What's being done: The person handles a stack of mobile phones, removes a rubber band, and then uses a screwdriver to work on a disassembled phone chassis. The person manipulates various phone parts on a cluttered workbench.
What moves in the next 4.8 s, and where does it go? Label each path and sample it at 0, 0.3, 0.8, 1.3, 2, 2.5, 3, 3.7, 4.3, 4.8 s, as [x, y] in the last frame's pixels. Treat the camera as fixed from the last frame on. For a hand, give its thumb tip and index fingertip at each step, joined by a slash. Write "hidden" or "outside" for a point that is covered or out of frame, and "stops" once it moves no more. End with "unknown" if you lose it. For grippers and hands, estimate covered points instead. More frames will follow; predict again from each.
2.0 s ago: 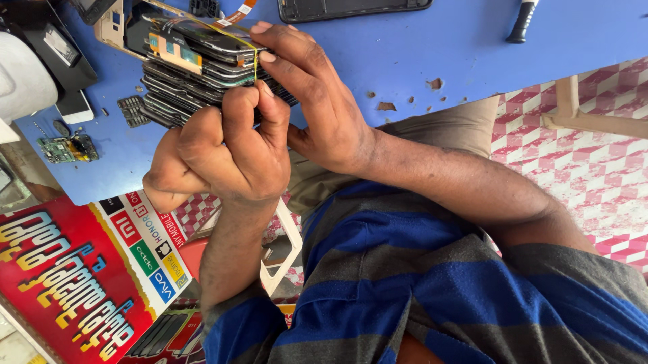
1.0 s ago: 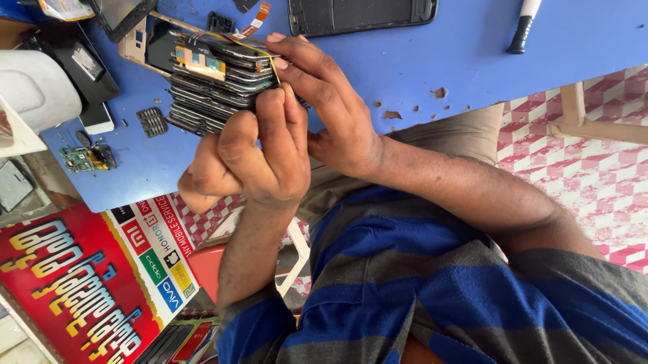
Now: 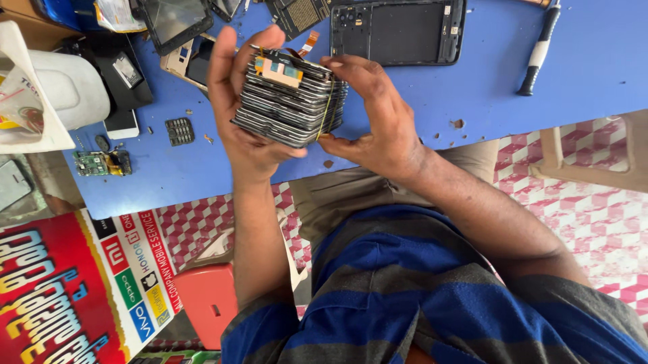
stack of phone screens with yellow rubber band: [289, 99] [291, 101] [308, 70] [349, 81] [340, 83] [342, 84] [351, 81] stops
left hand: [306, 157]/[228, 42] [333, 157]/[255, 45] [337, 135]/[309, 63] [371, 141]/[307, 59] [349, 144]/[286, 54] [336, 166]/[268, 58] [356, 146]/[302, 56] [356, 147]/[298, 61] [348, 153]/[290, 61] [351, 148]/[299, 63]
right hand: [318, 133]/[338, 65] [316, 139]/[345, 65] [333, 123]/[360, 43] [375, 125]/[384, 40] [353, 143]/outside [359, 146]/outside [361, 137]/outside [359, 137]/outside [357, 144]/outside [367, 136]/outside

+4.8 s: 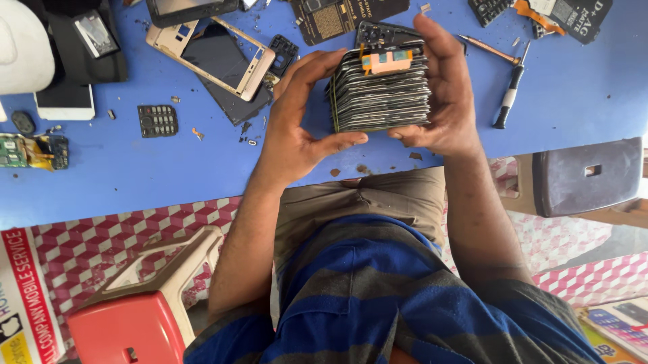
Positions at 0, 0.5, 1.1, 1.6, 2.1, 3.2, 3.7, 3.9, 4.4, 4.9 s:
stack of phone screens with yellow rubber band: [380, 88] [377, 89] [370, 90] [356, 94] [358, 91] [360, 93] [362, 91] [364, 91] stops
left hand: [366, 147]/[336, 61] [370, 152]/[331, 53] [366, 155]/[322, 54] [356, 139]/[314, 66] [357, 140]/[311, 59] [358, 144]/[317, 67] [350, 146]/[312, 61] [351, 150]/[310, 60] [352, 144]/[307, 57] [355, 150]/[313, 59]
right hand: [387, 136]/[424, 26] [393, 147]/[432, 21] [396, 144]/[421, 36] [390, 142]/[417, 34] [390, 144]/[418, 32] [381, 143]/[413, 40] [387, 143]/[422, 39] [384, 146]/[421, 38] [384, 141]/[420, 44] [385, 143]/[425, 40]

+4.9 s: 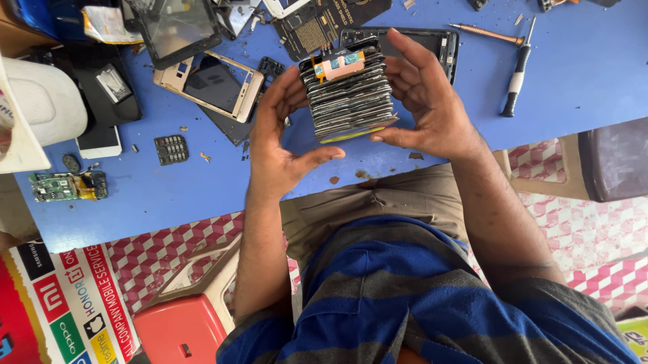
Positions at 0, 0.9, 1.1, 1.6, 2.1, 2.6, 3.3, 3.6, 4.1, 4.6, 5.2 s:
stack of phone screens with yellow rubber band: [348, 95] [345, 88] [344, 90] [350, 110] [359, 107] [379, 137] [383, 127] [382, 115] [385, 134] [382, 140] [383, 141]
left hand: [345, 155]/[291, 75] [344, 141]/[296, 69] [344, 146]/[289, 68] [351, 164]/[299, 73] [358, 143]/[321, 83] [347, 168]/[331, 113] [365, 162]/[331, 84] [368, 155]/[327, 80] [368, 173]/[337, 106] [367, 171]/[340, 113] [366, 172]/[341, 114]
right hand: [375, 144]/[399, 37] [373, 137]/[394, 27] [374, 140]/[397, 27] [372, 151]/[399, 35] [363, 160]/[388, 37] [398, 142]/[422, 83] [408, 158]/[442, 65] [406, 149]/[431, 71] [409, 177]/[431, 80] [392, 170]/[387, 110] [398, 148]/[387, 124]

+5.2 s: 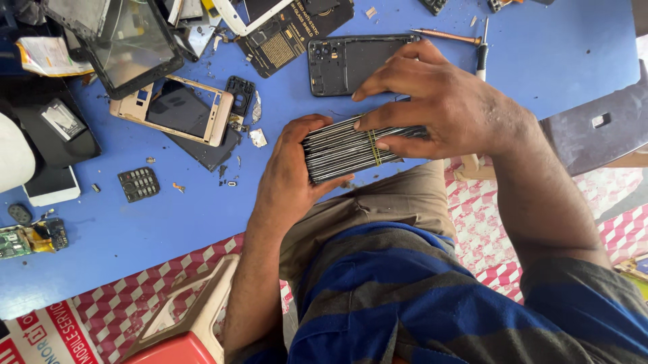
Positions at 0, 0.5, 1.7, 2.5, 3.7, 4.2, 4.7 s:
stack of phone screens with yellow rubber band: [367, 145] [369, 144] [365, 140] [364, 143] [368, 137] [363, 135] [379, 153]
left hand: [352, 178]/[321, 122] [353, 176]/[320, 121] [353, 176]/[316, 119] [353, 178]/[316, 119] [354, 172]/[317, 117] [343, 160]/[313, 114] [353, 170]/[329, 130]
right hand: [384, 151]/[371, 127] [386, 113]/[369, 119] [367, 176]/[380, 159] [394, 160]/[382, 159] [439, 157]/[452, 157] [402, 172]/[440, 89] [409, 169]/[417, 92]

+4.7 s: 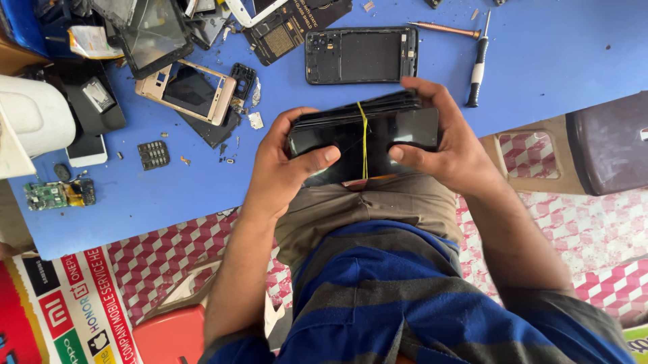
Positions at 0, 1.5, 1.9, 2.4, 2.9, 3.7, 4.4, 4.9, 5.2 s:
stack of phone screens with yellow rubber band: [363, 140] [340, 124] [337, 115] [338, 113] [336, 106] [334, 100] [336, 100] [337, 101] [337, 107]
left hand: [335, 153]/[319, 116] [320, 158]/[310, 114] [318, 149]/[307, 98] [317, 148]/[300, 82] [325, 139]/[283, 73] [327, 137]/[282, 71] [327, 137]/[283, 71] [327, 141]/[281, 69] [322, 146]/[283, 75]
right hand: [391, 156]/[406, 81] [384, 103]/[365, 102] [410, 107]/[422, 80] [359, 146]/[361, 91] [354, 134]/[359, 106] [334, 143]/[358, 81] [351, 127]/[364, 70] [354, 136]/[383, 56] [383, 136]/[384, 56]

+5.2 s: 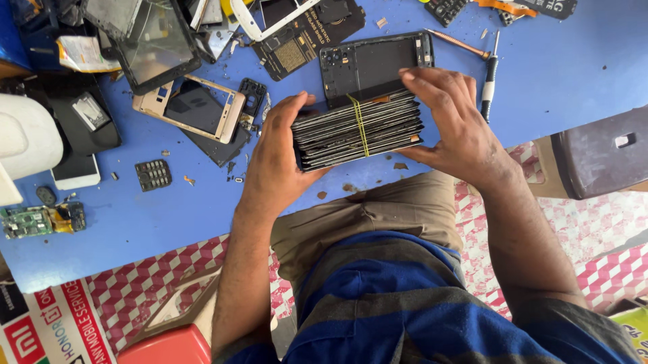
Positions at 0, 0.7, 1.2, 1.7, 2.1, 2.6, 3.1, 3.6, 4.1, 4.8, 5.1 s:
stack of phone screens with yellow rubber band: [357, 125] [358, 131] [353, 141] [353, 142] [351, 138] [351, 138] [349, 138] [356, 149] [288, 223] [40, 297] [24, 297]
left hand: [338, 164]/[303, 93] [331, 154]/[310, 110] [331, 178]/[305, 126] [336, 178]/[300, 115] [337, 183]/[271, 97] [330, 187]/[270, 110] [332, 180]/[289, 119] [331, 191]/[299, 138] [271, 269]/[220, 217] [49, 298]/outside [37, 289]/outside
right hand: [399, 153]/[410, 76] [395, 141]/[405, 77] [393, 164]/[402, 86] [391, 169]/[404, 85] [389, 169]/[408, 78] [405, 189]/[412, 75] [387, 175]/[405, 80] [395, 168]/[404, 108] [339, 239]/[328, 165] [119, 265]/[36, 282] [84, 291]/[16, 288]

